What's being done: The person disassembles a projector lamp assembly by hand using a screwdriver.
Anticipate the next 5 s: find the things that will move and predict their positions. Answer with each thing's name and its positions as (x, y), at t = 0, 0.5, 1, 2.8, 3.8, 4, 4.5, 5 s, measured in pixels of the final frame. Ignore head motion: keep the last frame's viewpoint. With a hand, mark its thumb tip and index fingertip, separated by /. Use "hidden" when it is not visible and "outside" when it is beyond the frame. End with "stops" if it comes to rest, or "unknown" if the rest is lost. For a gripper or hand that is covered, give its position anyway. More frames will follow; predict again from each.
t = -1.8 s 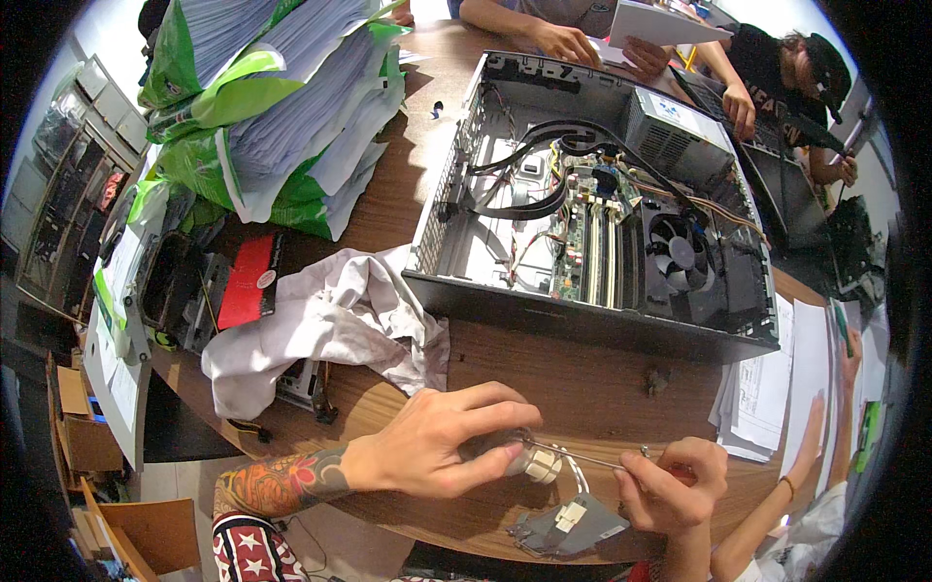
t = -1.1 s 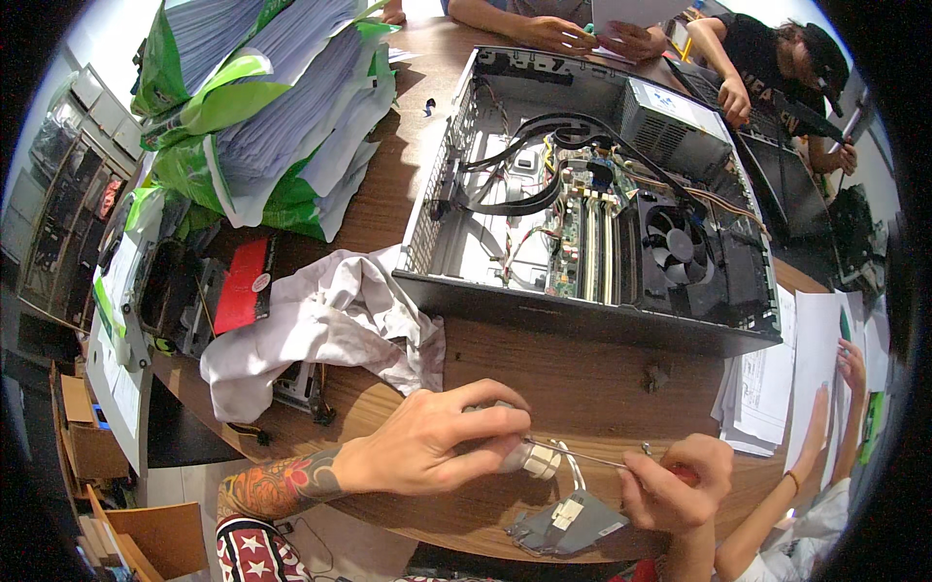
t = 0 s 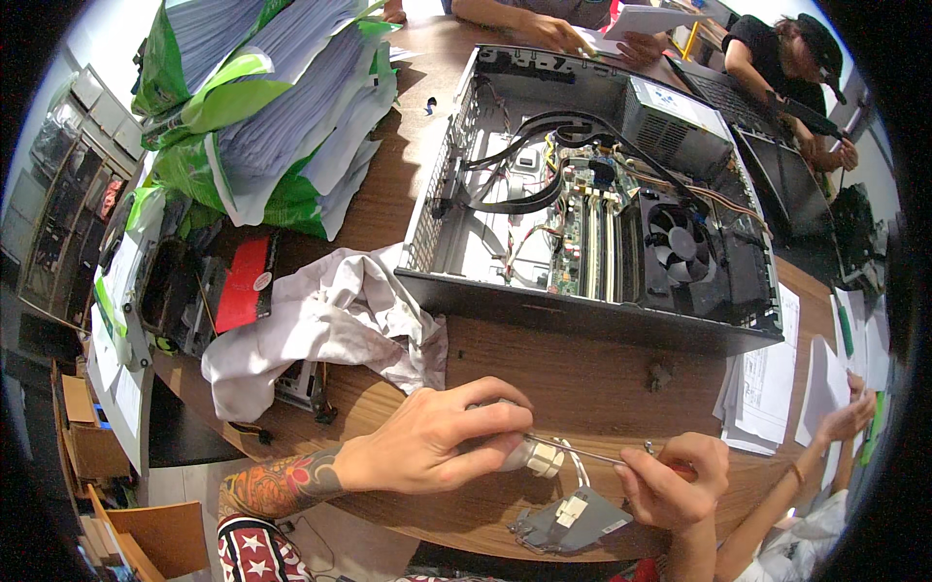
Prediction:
yellow and red screwdriver: (623, 463) (625, 461) (623, 461) (621, 453) (624, 441) (625, 445) (623, 444) (620, 451)
left hand: (505, 449)/(524, 428) (510, 448)/(514, 398) (509, 452)/(510, 394) unknown
right hand: (624, 471)/(629, 459) (625, 462)/(631, 455) (620, 462)/(625, 456) (621, 464)/(638, 441) (645, 455)/(669, 429) (647, 459)/(670, 427) (646, 462)/(676, 419) (653, 463)/(676, 418)

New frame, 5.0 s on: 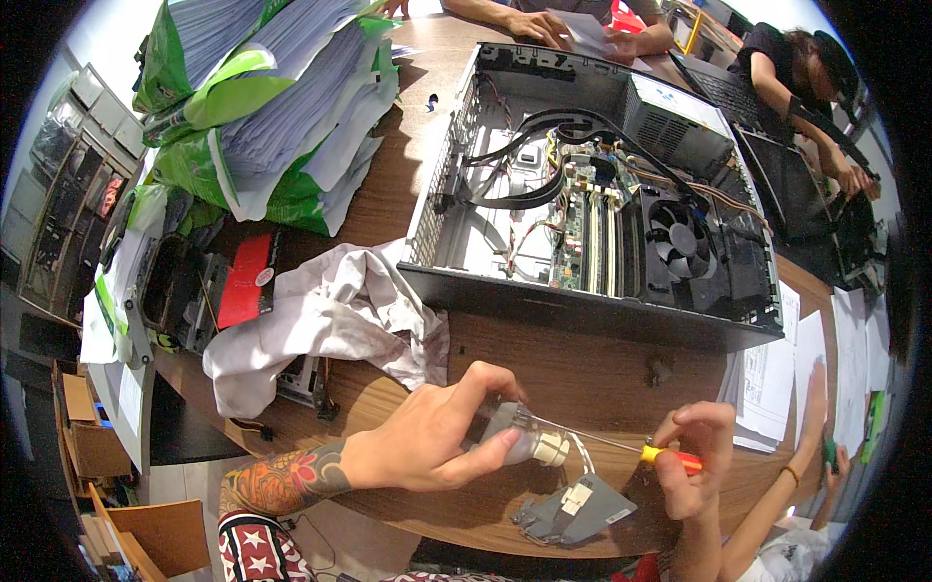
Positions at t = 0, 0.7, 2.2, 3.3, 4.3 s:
right hand: (654, 459)/(677, 414) (665, 455)/(685, 415) (661, 457)/(679, 417) (678, 447)/(688, 414) (656, 459)/(677, 411)

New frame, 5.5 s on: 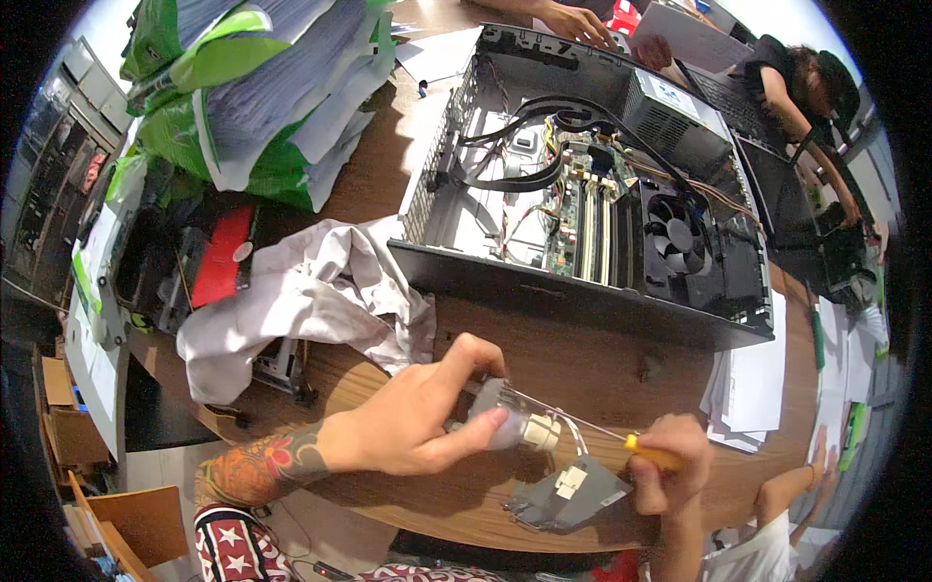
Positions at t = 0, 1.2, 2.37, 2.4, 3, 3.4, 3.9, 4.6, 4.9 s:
projector lamp assembly with wired gray plate: (511, 420) (512, 435) (481, 445) (481, 445) (494, 451) (496, 450) (482, 441) (474, 450) (476, 450)
yellow and red screwdriver: (604, 432) (635, 434) (610, 457) (611, 457) (639, 442) (651, 441) (636, 450) (617, 449) (617, 449)
left hand: (501, 420)/(495, 363) (502, 431)/(503, 377) (472, 443)/(485, 401) (473, 443)/(485, 399) (479, 454)/(510, 429) (461, 478)/(517, 431) (473, 460)/(507, 399) (472, 463)/(496, 420) (477, 463)/(497, 422)
right hand: (627, 454)/(649, 430) (669, 447)/(683, 428) (634, 458)/(643, 455) (635, 458)/(645, 454) (670, 446)/(679, 439) (690, 447)/(699, 438) (676, 455)/(687, 439) (649, 462)/(663, 448) (648, 462)/(662, 449)

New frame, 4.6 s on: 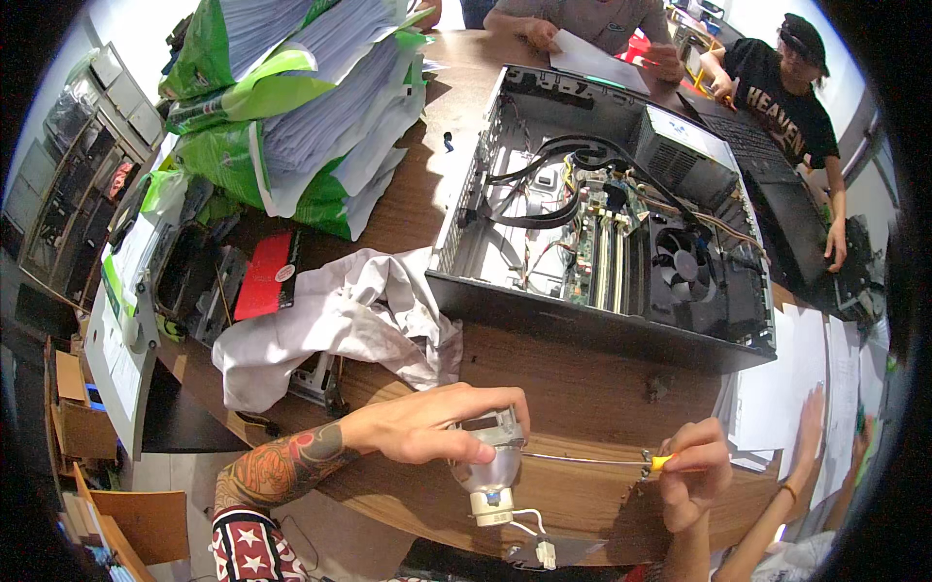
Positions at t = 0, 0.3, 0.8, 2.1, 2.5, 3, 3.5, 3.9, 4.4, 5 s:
projector lamp assembly with wired gray plate: (495, 460) (497, 460) (492, 465) (501, 460) (505, 451) (511, 446) (511, 447) (512, 447) (507, 451) (499, 453)
left hand: (493, 469)/(515, 435) (499, 469)/(516, 437) (494, 473)/(511, 444) (503, 467)/(516, 437) (510, 453)/(519, 424) (516, 446)/(515, 415) (514, 451)/(515, 418) (516, 455)/(517, 417) (503, 470)/(519, 420) (506, 464)/(516, 428)
right hand: (657, 474)/(669, 460) (656, 474)/(669, 462) (653, 479)/(666, 467) (664, 468)/(676, 451) (669, 466)/(680, 450) (669, 466)/(679, 449) (666, 467)/(676, 451) (665, 471)/(675, 453) (653, 487)/(668, 464) (652, 498)/(661, 473)

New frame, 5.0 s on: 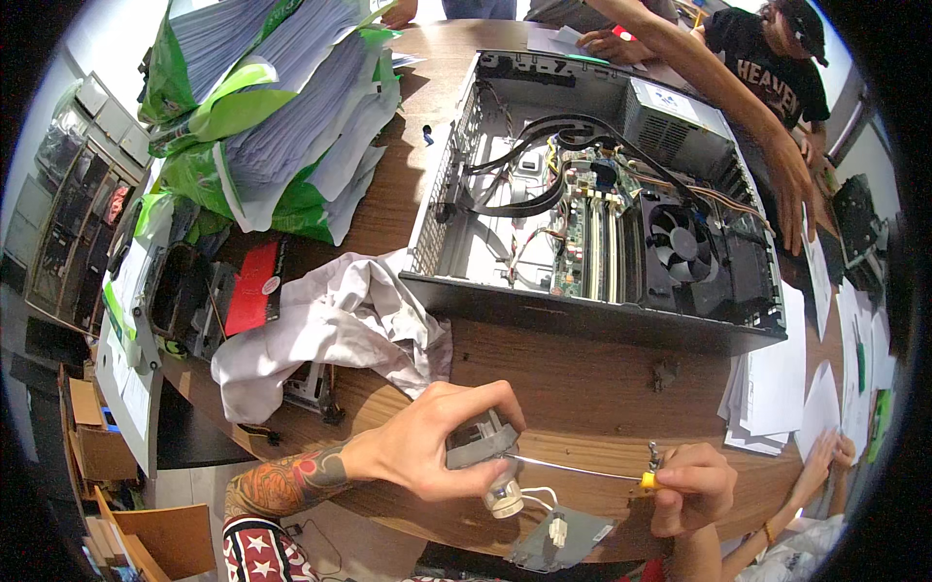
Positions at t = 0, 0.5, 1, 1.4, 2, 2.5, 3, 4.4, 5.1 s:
projector lamp assembly with wired gray plate: (492, 455) (495, 456) (496, 460) (495, 456) (501, 454) (497, 450) (503, 453) (508, 451) (510, 449)
left hand: (500, 466)/(509, 429) (498, 469)/(513, 426) (503, 470)/(515, 431) (501, 461)/(511, 424) (501, 461)/(512, 417) (499, 458)/(510, 414) (508, 462)/(513, 417) (506, 470)/(514, 409) (516, 460)/(514, 407)
right hand: (655, 498)/(665, 470) (658, 498)/(666, 473) (670, 492)/(676, 470) (670, 498)/(678, 475) (672, 494)/(679, 473) (672, 492)/(680, 471) (669, 496)/(677, 472) (657, 508)/(671, 483) (646, 511)/(667, 489)

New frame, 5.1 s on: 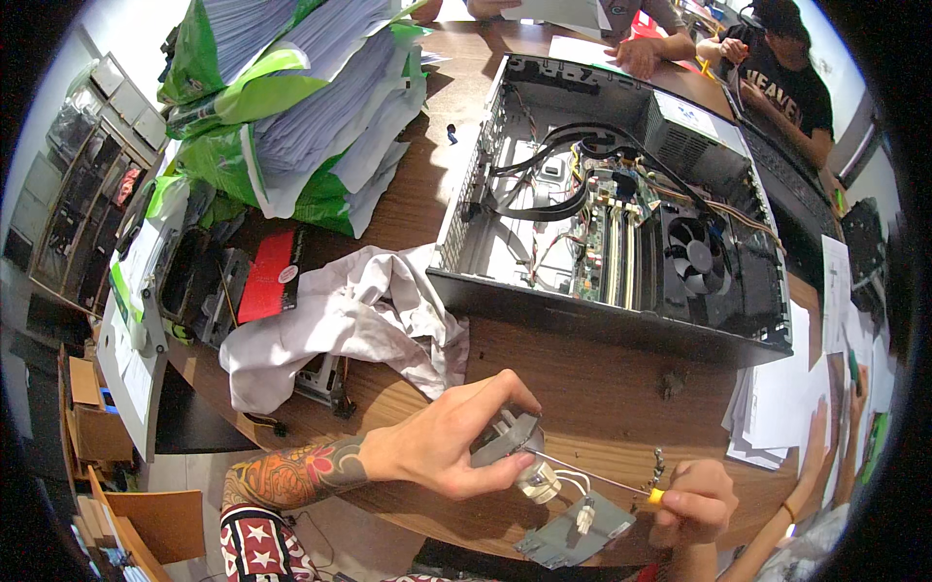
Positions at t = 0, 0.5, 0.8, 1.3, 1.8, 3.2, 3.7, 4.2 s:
projector lamp assembly with wired gray plate: (521, 450) (516, 441) (520, 438) (521, 439) (523, 435) (523, 431) (525, 432) (530, 433)
yellow and red screwdriver: (629, 489) (617, 491) (619, 491) (620, 489) (621, 474) (613, 461) (626, 465) (631, 466)
left hand: (527, 461)/(527, 408) (526, 454)/(520, 402) (530, 450)/(522, 397) (528, 450)/(520, 397) (522, 439)/(522, 385) stops
right hand: (651, 515)/(672, 495) (627, 532)/(655, 512) (626, 530)/(652, 515) (631, 522)/(656, 511) (636, 498)/(663, 479) (637, 500)/(657, 472) (655, 495)/(676, 476) (651, 508)/(690, 464)

